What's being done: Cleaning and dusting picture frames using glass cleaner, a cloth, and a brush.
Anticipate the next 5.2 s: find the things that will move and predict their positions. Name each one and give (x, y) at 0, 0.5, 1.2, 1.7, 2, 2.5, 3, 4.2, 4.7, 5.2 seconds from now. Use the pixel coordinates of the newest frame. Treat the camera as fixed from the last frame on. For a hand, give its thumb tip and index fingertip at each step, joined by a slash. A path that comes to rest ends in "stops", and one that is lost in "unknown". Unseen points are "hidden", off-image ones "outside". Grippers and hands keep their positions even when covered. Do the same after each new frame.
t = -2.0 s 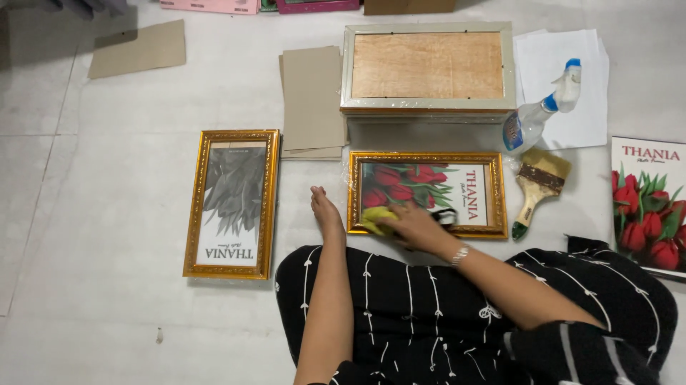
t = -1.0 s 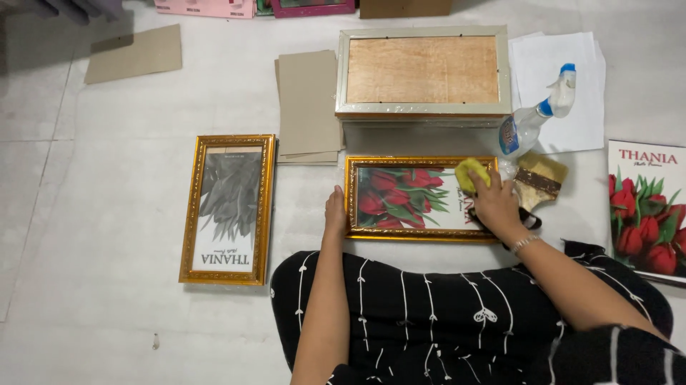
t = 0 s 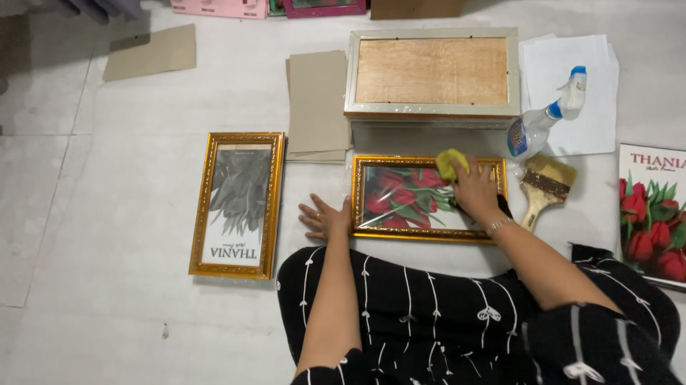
yellow and black cleaning cloth: (454, 169) (430, 223) (395, 198) (395, 161) (370, 201) (368, 167) (363, 224) (497, 169) (355, 185) (485, 193)
right hand: (454, 182)/(455, 160) (438, 241)/(430, 222) (398, 218)/(393, 197) (401, 171)/(395, 152) (376, 222)/(369, 202) (373, 169)/(368, 160) (371, 246)/(359, 226) (491, 181)/(505, 164) (354, 207)/(351, 182) (479, 210)/(486, 186)

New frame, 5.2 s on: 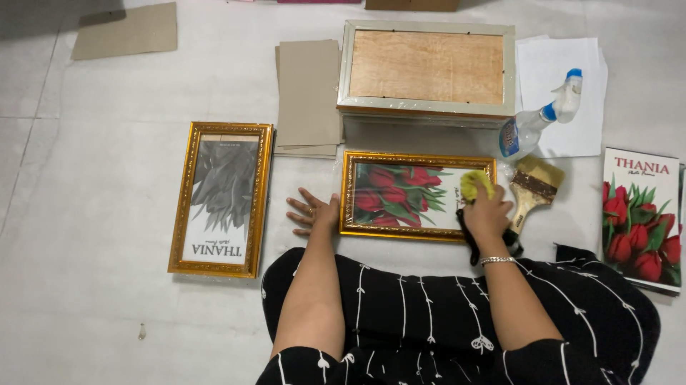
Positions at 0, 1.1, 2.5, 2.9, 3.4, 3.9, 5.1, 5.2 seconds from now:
yellow and black cleaning cloth: (477, 190) (470, 192) (419, 227) (352, 226) (468, 211) (347, 197) (382, 175) (415, 176)
right hand: (470, 207)/(477, 183) (470, 213)/(471, 186) (435, 239)/(419, 226) (361, 230)/(347, 224) (481, 227)/(467, 208) (354, 213)/(344, 195) (387, 194)/(376, 169) (422, 194)/(410, 168)

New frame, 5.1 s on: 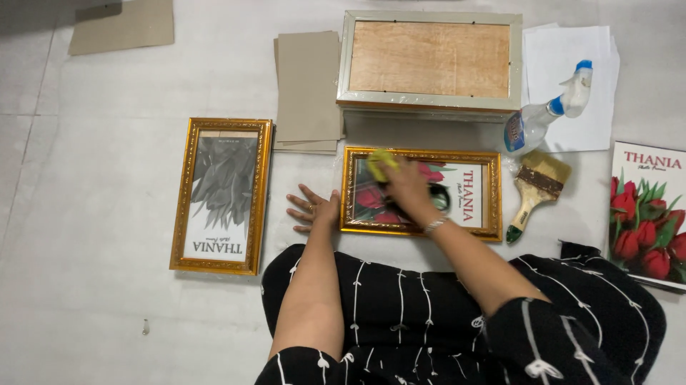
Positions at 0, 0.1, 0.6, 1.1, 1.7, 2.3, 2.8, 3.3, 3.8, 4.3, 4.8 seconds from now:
yellow and black cleaning cloth: (385, 168) (418, 168) (472, 160) (349, 156) (360, 196) (392, 212) (419, 155) (436, 192) (456, 202) (480, 157) (488, 197)
right hand: (390, 187)/(378, 162) (425, 187)/(413, 161) (466, 165)/(474, 150) (351, 170)/(344, 152) (367, 209)/(357, 194) (401, 225)/(387, 210) (422, 165)/(415, 146) (442, 204)/(435, 189) (463, 214)/(454, 198) (480, 166)/(482, 146) (487, 208)/(491, 189)

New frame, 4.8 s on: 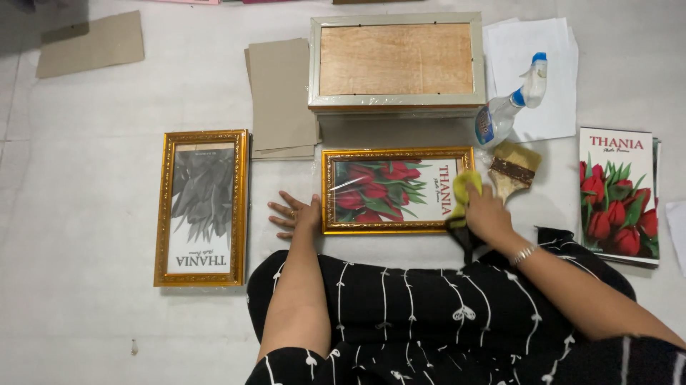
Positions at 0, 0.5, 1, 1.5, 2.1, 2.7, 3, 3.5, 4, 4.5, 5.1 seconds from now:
yellow and black cleaning cloth: (466, 194) (456, 174) (371, 196) (427, 204) (352, 207) (460, 198) (439, 198) (373, 188) (441, 183) (356, 173) (453, 160)
left hand: (313, 195)/(280, 194) (312, 192)/(278, 193) (369, 207)/(360, 199) (440, 210)/(435, 198) (349, 220)/(358, 205) (468, 207)/(479, 194) (449, 217)/(453, 193) (390, 201)/(387, 178) (449, 197)/(458, 177) (373, 183)/(362, 159) (464, 167)/(470, 150)
right hand: (466, 204)/(469, 185) (456, 192)/(455, 171) (372, 223)/(363, 187) (503, 190)/(504, 174) (475, 187)/(474, 176) (489, 184)/(482, 177) (490, 188)/(482, 178) (479, 187)/(478, 179) (482, 185)/(477, 178) (481, 188)/(480, 179) (484, 190)/(483, 180)

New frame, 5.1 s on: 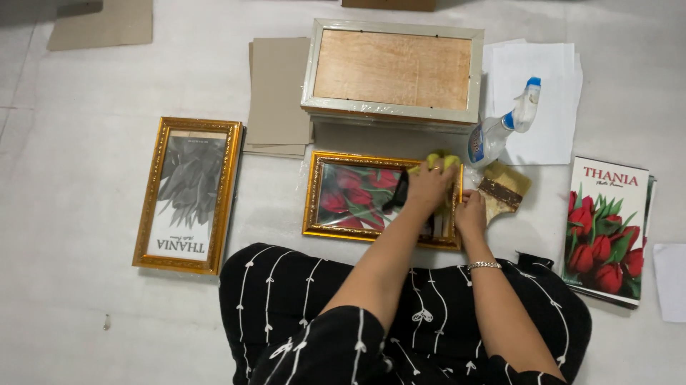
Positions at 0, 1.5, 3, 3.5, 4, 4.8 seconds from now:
yellow and black cleaning cloth: (436, 173) (371, 183) (327, 189) (423, 198) (369, 192) (443, 211)
left hand: (446, 181)/(454, 165) (379, 190)/(387, 171) (337, 207)/(334, 179) (433, 213)/(437, 189) (375, 212)/(380, 186) (452, 226)/(460, 207)

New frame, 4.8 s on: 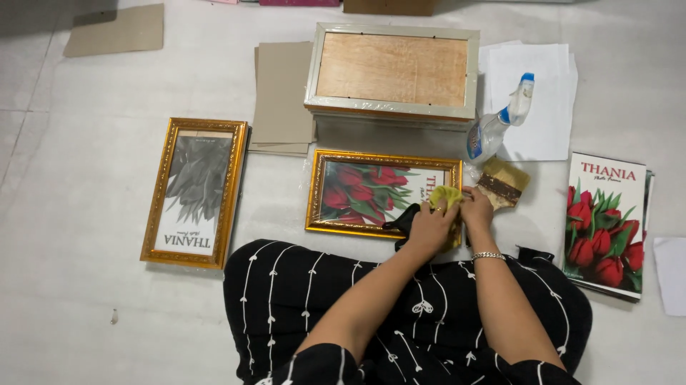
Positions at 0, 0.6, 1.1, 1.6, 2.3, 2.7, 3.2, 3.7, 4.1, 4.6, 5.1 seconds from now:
yellow and black cleaning cloth: (441, 207) (332, 209) (441, 215) (366, 210) (423, 209) (410, 206) (370, 188) (414, 186) (336, 180) (445, 171) (353, 169)
left hand: (450, 223)/(457, 203) (332, 224)/(342, 207) (441, 228)/(458, 224) (368, 222)/(382, 215) (425, 219)/(440, 212) (411, 213)/(424, 205) (377, 199)/(386, 182) (417, 193)/(428, 182) (347, 185)/(345, 163) (461, 186)/(465, 167) (362, 173)/(360, 153)

